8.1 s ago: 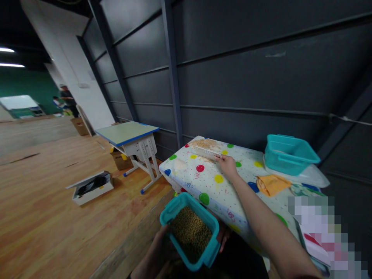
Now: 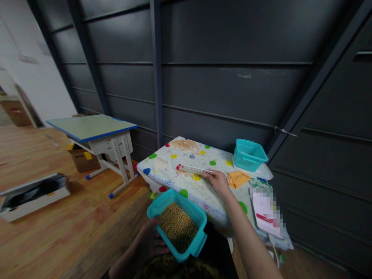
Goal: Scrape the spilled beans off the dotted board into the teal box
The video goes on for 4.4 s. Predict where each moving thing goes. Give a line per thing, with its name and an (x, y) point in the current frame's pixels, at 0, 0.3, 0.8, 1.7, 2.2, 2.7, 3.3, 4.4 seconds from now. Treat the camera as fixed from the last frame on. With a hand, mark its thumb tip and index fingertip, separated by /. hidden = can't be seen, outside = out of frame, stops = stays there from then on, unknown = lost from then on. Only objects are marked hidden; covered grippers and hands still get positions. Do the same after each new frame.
teal plastic box with beans: hidden (179, 224) (181, 222) (180, 219) (179, 216) (177, 216) (175, 214) (173, 213)
white slotted plastic scraper: (195, 170) (199, 169) (208, 173) (205, 181) (205, 181) (201, 186) (194, 193) (189, 186)
right hand: (204, 174)/(202, 176) (207, 174)/(208, 179) (217, 183)/(217, 184) (218, 192)/(214, 189) (215, 191)/(211, 196) (211, 199)/(207, 198) (205, 207)/(203, 216) (197, 199)/(194, 198)

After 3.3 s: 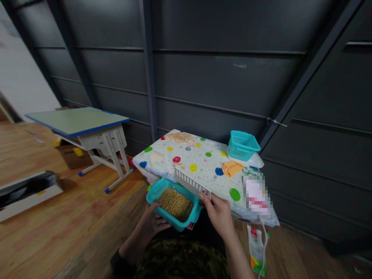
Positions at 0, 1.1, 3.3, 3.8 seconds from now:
white slotted plastic scraper: (191, 183) (186, 177) (184, 162) (187, 171)
left hand: (161, 202)/(159, 201) (159, 201)/(156, 201) (154, 199)/(153, 200) (154, 199)/(153, 200)
right hand: (202, 195)/(201, 203) (195, 188)/(192, 188) (192, 167)/(195, 178) (191, 179)/(190, 185)

